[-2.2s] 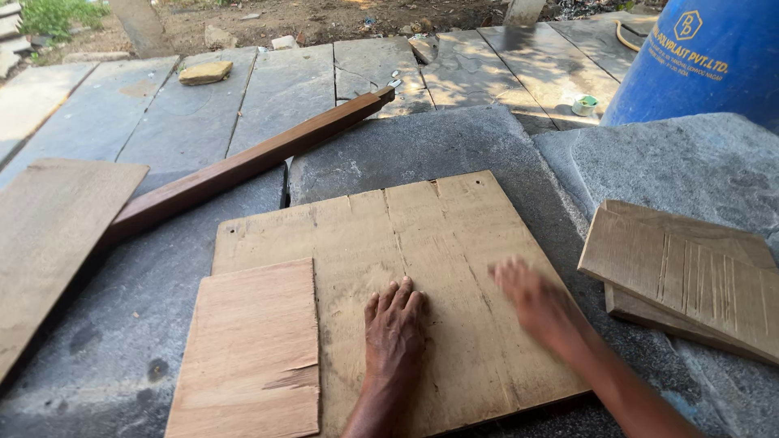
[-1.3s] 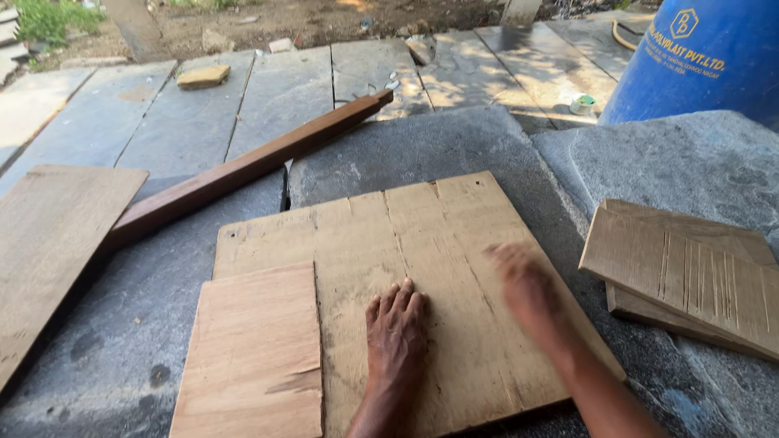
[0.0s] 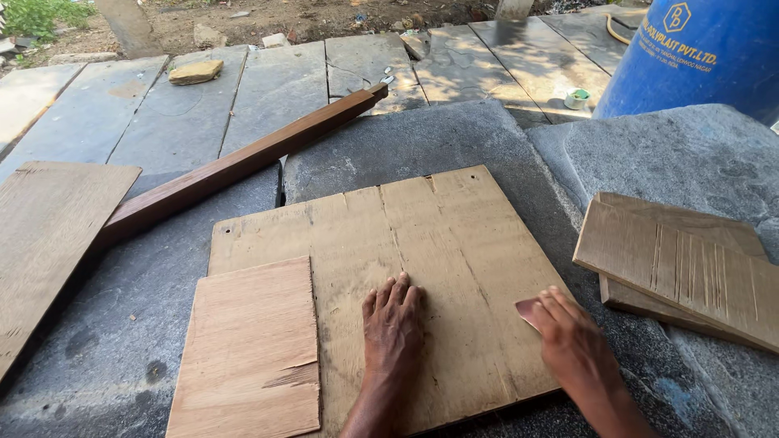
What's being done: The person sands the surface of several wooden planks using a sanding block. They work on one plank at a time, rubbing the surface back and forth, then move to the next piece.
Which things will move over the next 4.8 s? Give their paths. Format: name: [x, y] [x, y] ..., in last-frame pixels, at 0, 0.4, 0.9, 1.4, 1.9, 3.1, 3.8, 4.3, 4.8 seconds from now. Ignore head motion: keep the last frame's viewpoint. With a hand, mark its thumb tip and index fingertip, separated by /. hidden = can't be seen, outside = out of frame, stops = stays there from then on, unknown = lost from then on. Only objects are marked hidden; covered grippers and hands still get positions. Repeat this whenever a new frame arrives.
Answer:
small reddish-brown sandpaper piece: [528, 310] [542, 322] hidden hidden hidden hidden hidden hidden [415, 196]
left hand: [411, 319]/[412, 287] [406, 316]/[412, 286] [486, 355]/[492, 307] [499, 366]/[506, 350] [497, 365]/[521, 346] [475, 288]/[484, 268] [459, 251]/[468, 233] [462, 245]/[472, 228] [433, 219]/[432, 213]
right hand: [531, 314]/[529, 303] [552, 335]/[539, 324] [510, 356]/[499, 313] [524, 346]/[523, 289] [533, 296]/[521, 266] [534, 266]/[524, 265] stops

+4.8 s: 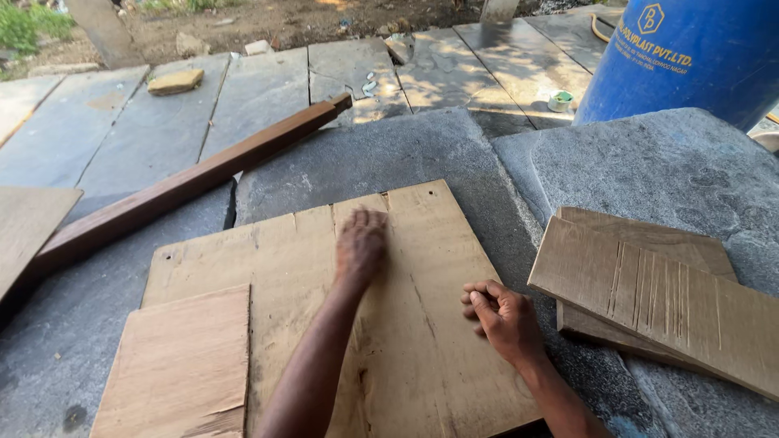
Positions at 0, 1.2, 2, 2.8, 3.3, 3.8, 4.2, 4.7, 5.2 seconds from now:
small reddish-brown sandpaper piece: [365, 217] hidden hidden [369, 206] [351, 202] [369, 204] [364, 206] [410, 256] [390, 210]
left hand: [383, 242]/[385, 234] [442, 222]/[466, 210] [411, 204]/[413, 185] [380, 214]/[382, 209] [376, 221]/[379, 214] [368, 219]/[356, 204] [374, 212]/[369, 215] [391, 244]/[403, 235] [402, 223]/[403, 220]

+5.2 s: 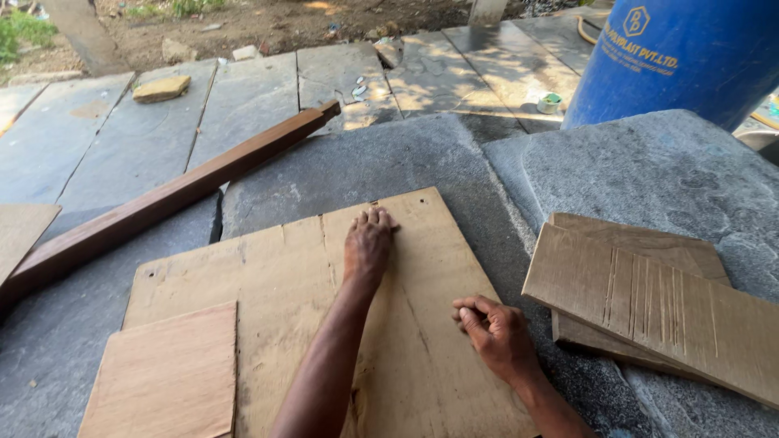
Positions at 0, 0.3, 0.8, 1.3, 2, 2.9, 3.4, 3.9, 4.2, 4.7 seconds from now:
small reddish-brown sandpaper piece: [382, 219] hidden hidden hidden [405, 290] [341, 244] [426, 267] [451, 278] [467, 284] [436, 289]
left hand: [395, 232]/[395, 229] [404, 240]/[401, 229] [423, 244]/[441, 236] [435, 239]/[442, 235] [387, 292]/[409, 286] [349, 252]/[345, 252] [419, 273]/[434, 268] [431, 247]/[439, 243] [443, 275]/[463, 274] [423, 320]/[430, 316]
right hand: [463, 309]/[454, 303] [462, 310]/[454, 304] [464, 310]/[456, 304] [461, 311]/[453, 305] [464, 308]/[457, 303] [472, 304]/[465, 297] [475, 303]/[467, 296] [475, 303]/[468, 295] [478, 302]/[471, 291] [432, 348]/[428, 307]

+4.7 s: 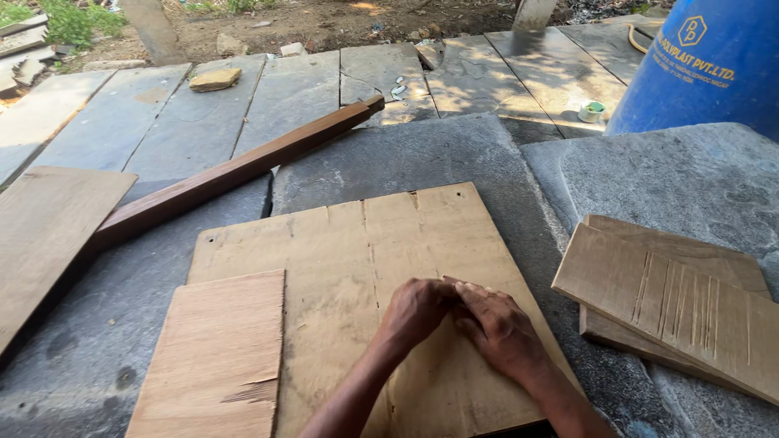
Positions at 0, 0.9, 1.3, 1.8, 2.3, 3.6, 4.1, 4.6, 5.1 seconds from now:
small reddish-brown sandpaper piece: [468, 271] [410, 273] [394, 295] [464, 230] [373, 260] [363, 215] [418, 195] [437, 188] [400, 199]
left hand: [455, 296]/[461, 293] [367, 297]/[376, 289] [360, 302]/[366, 299] [354, 297]/[363, 292] stops
right hand: [461, 323]/[460, 285] [413, 282]/[410, 290] [419, 285]/[408, 285] [467, 248]/[460, 246] [390, 260]/[382, 258] [382, 205]/[371, 204] [412, 201]/[401, 198] [442, 196]/[435, 186] [398, 203]/[413, 208]

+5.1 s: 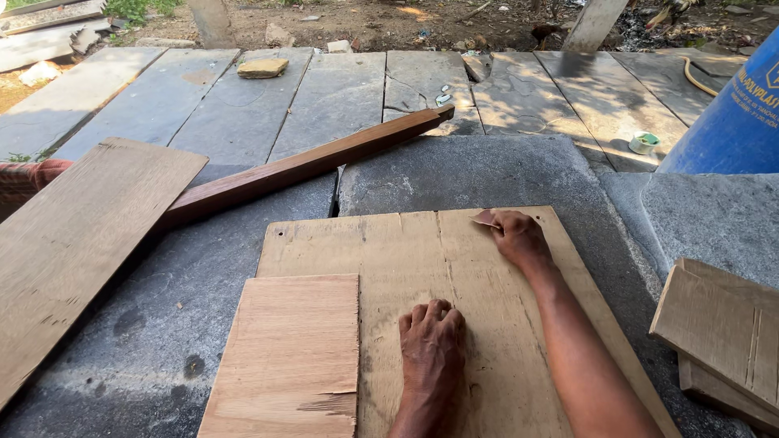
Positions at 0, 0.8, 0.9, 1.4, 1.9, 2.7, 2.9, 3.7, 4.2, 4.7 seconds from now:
small reddish-brown sandpaper piece: [484, 219] [538, 209] [506, 212] [479, 219] [440, 221] [464, 216] [445, 225] [471, 224] [436, 242] [501, 229]
right hand: [483, 224]/[496, 230] [529, 212]/[529, 212] [509, 220]/[516, 220] [492, 218]/[476, 219] [450, 227]/[446, 218] [465, 221]/[465, 222] [450, 231]/[450, 231] [472, 223]/[470, 223] [451, 245]/[431, 242] [508, 235]/[504, 242]

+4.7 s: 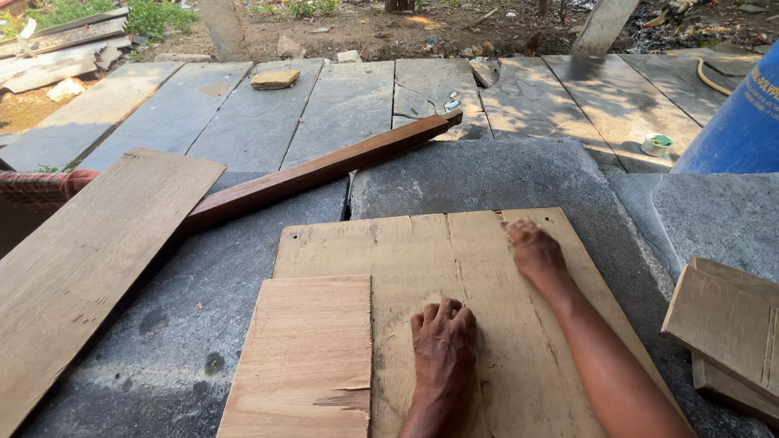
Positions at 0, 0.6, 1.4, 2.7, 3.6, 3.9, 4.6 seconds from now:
small reddish-brown sandpaper piece: [509, 227] [467, 271] [537, 252] [509, 320] [575, 310] [540, 341] [522, 412]
right hand: [515, 233]/[511, 240] [488, 267]/[463, 266] [554, 258]/[529, 254] [524, 333]/[511, 330] [583, 310]/[570, 300] [566, 360]/[539, 349] outside/[525, 427]

